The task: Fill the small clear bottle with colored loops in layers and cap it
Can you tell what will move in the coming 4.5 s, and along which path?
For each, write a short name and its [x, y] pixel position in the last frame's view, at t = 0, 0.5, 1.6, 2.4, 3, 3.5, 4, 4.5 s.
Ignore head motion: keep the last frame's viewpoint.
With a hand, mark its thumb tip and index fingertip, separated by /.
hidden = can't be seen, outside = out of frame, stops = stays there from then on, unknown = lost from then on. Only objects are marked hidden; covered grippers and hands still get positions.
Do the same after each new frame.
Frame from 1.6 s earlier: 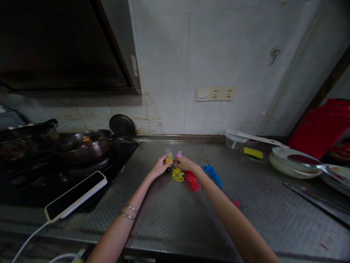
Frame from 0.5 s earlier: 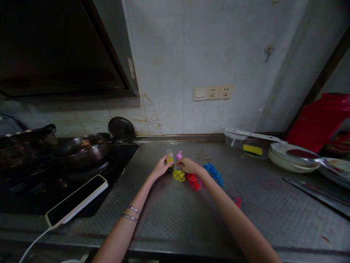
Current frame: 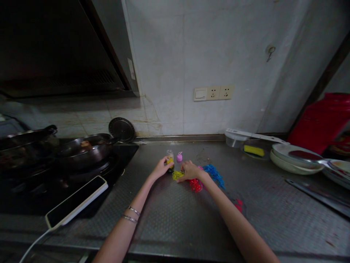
bunch of yellow loops: [178, 176] [177, 175] [177, 172] [173, 149] [169, 151] [170, 159] hidden hidden
right hand: [179, 182]/[181, 171] [178, 176]/[180, 174] [178, 171]/[180, 171] [173, 151]/[175, 151] [172, 152]/[170, 151] [172, 153]/[168, 151] [182, 182]/[180, 172] [183, 182]/[179, 174]

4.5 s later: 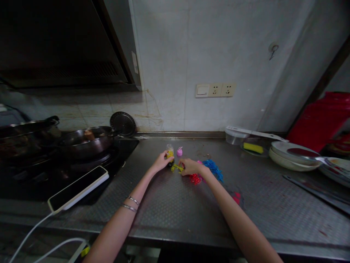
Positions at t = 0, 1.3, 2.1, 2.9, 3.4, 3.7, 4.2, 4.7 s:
bunch of yellow loops: [180, 169] [177, 154] [170, 145] hidden hidden hidden hidden hidden
bunch of yellow loops: [174, 167] [174, 167] [174, 167] [174, 167] [174, 166] [175, 164] [178, 149] [172, 145]
right hand: [182, 175]/[178, 167] [179, 156]/[175, 154] [175, 146]/[170, 145] [172, 170]/[176, 166] [176, 167]/[177, 167] [178, 166]/[177, 166] [179, 151]/[180, 154] [176, 145]/[175, 145]

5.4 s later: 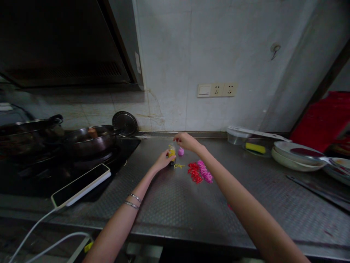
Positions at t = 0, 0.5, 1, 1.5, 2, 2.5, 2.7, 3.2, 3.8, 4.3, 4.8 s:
right hand: [179, 143]/[173, 143] [176, 167]/[179, 163] [177, 165]/[178, 165] [179, 154]/[179, 157] [173, 143]/[172, 143] [167, 146]/[169, 140] [169, 144]/[170, 138] [185, 156]/[181, 156] [185, 164]/[179, 163] [182, 145]/[178, 142] [174, 142]/[168, 141]

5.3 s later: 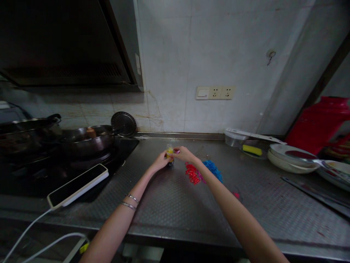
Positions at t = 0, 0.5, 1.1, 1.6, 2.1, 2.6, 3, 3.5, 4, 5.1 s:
small clear bottle: [170, 155] [178, 148] [188, 150] stops
bunch of red loops: [193, 174] [193, 174] [193, 174] [193, 174] [193, 174] [193, 174] [193, 174] [194, 175] [192, 172] [187, 149]
left hand: [173, 157]/[173, 153] [174, 156]/[171, 147] [176, 158]/[178, 158] [187, 163]/[189, 165] [188, 142]/[190, 143] [190, 140]/[192, 140] [199, 173]/[197, 171] [199, 182]/[196, 170] [195, 178]/[192, 176] [188, 149]/[188, 150]
right hand: [170, 155]/[171, 153] [177, 149]/[179, 145] [187, 150]/[189, 147] [189, 152]/[191, 147] stops

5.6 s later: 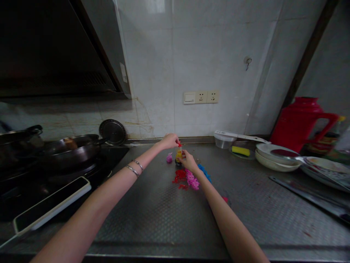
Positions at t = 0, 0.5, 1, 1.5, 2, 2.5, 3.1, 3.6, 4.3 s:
small clear bottle: [179, 156] [178, 157] [179, 157] [178, 157] [178, 156] [178, 156] [168, 159] stops
bunch of red loops: [179, 145] [179, 146] [179, 148] [179, 149] [178, 150] [178, 150] [168, 154] stops
left hand: [179, 145]/[179, 145] [180, 147]/[181, 147] [178, 148]/[178, 149] [179, 147]/[179, 148] [176, 143]/[179, 140] [173, 164]/[174, 154] [171, 166]/[171, 160] stops
right hand: [178, 158]/[179, 152] [178, 158]/[179, 151] [178, 158]/[179, 151] [178, 158]/[178, 151] [178, 158]/[178, 152] [177, 158]/[178, 152] [167, 163]/[168, 156] [179, 156]/[177, 156] [173, 156]/[174, 157]

